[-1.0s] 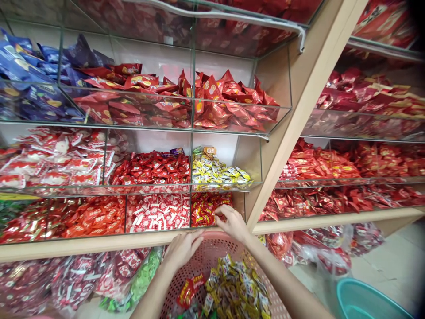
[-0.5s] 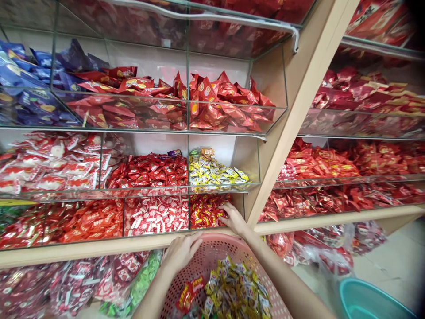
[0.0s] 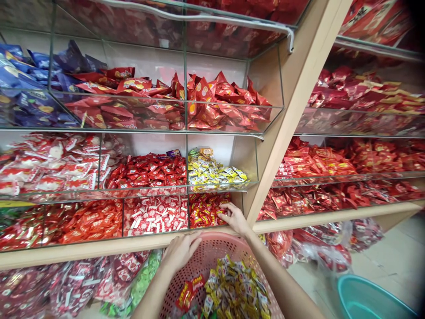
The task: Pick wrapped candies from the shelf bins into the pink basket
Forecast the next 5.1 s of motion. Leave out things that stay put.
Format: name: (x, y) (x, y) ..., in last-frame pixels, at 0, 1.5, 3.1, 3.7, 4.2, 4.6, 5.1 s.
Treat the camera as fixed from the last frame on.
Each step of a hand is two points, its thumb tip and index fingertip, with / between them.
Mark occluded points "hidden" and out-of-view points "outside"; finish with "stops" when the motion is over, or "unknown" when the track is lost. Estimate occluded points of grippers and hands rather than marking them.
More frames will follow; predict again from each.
pink perforated plastic basket: (219, 287) (224, 286) (216, 263) (221, 266) (220, 264) (219, 261) (222, 266)
right hand: (219, 214)/(219, 208) (205, 239)/(205, 243) (199, 199)/(201, 197) (205, 213)/(203, 207) unknown

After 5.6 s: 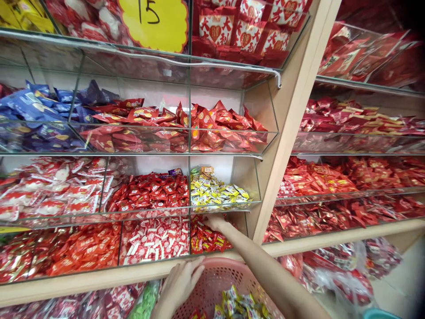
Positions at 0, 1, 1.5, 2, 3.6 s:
pink perforated plastic basket: (226, 299) (221, 298) (227, 300) (230, 304) (234, 314)
left hand: (202, 267)/(205, 258) (202, 266)/(205, 257) (202, 267)/(205, 257) (203, 266)/(206, 258) (194, 270)/(194, 267)

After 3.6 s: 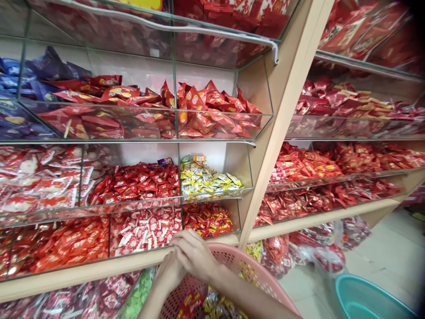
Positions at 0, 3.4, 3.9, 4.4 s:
pink perforated plastic basket: (226, 292) (217, 285) (220, 290) (227, 294)
left hand: (187, 256)/(187, 253) (196, 252)/(198, 243) (196, 252)/(199, 244) (187, 257)/(190, 252)

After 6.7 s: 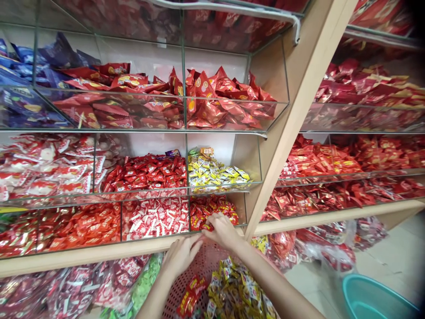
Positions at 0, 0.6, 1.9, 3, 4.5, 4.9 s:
pink perforated plastic basket: (226, 287) (226, 287) (231, 293) (226, 287) (231, 294) (230, 292)
red candy with yellow lettering: hidden hidden hidden (195, 223) (191, 286) hidden
right hand: (205, 229)/(207, 226) (211, 221)/(208, 225) (208, 274)/(206, 277) (202, 223)/(192, 224) (198, 285)/(194, 284) (213, 243)/(210, 243)

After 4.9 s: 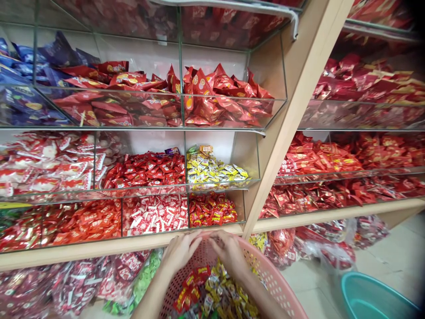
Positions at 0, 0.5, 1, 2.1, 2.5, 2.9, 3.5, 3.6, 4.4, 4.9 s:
red candy with yellow lettering: hidden hidden (216, 221) (211, 243) (200, 269) hidden hidden hidden hidden hidden
right hand: (212, 239)/(208, 239) (219, 226)/(215, 215) (216, 225)/(216, 221) (218, 252)/(209, 237) (206, 283)/(194, 264) (195, 286)/(197, 287) (193, 281)/(193, 280) (199, 262)/(195, 261) (218, 217)/(218, 216) (219, 221)/(216, 220)

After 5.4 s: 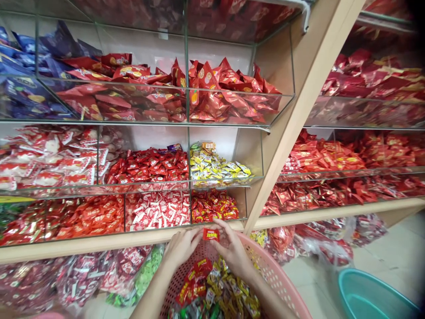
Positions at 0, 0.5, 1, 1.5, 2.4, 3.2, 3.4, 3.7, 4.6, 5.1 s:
pink perforated plastic basket: (230, 284) (232, 287) (231, 286) (230, 282) (230, 285) (230, 284) (230, 283) (228, 283) (226, 279) (224, 278)
red candy with yellow lettering: (211, 234) (197, 272) hidden hidden hidden hidden hidden hidden hidden hidden
red candy with yellow lettering: hidden hidden hidden hidden (232, 214) (196, 273) (195, 275) hidden hidden hidden
right hand: (214, 240)/(213, 221) (201, 280)/(192, 269) (213, 241)/(206, 233) (232, 215)/(226, 211) (232, 216)/(229, 215) (198, 278)/(198, 274) (196, 281)/(195, 271) (213, 234)/(213, 236) (227, 212)/(221, 207) (223, 212)/(222, 211)

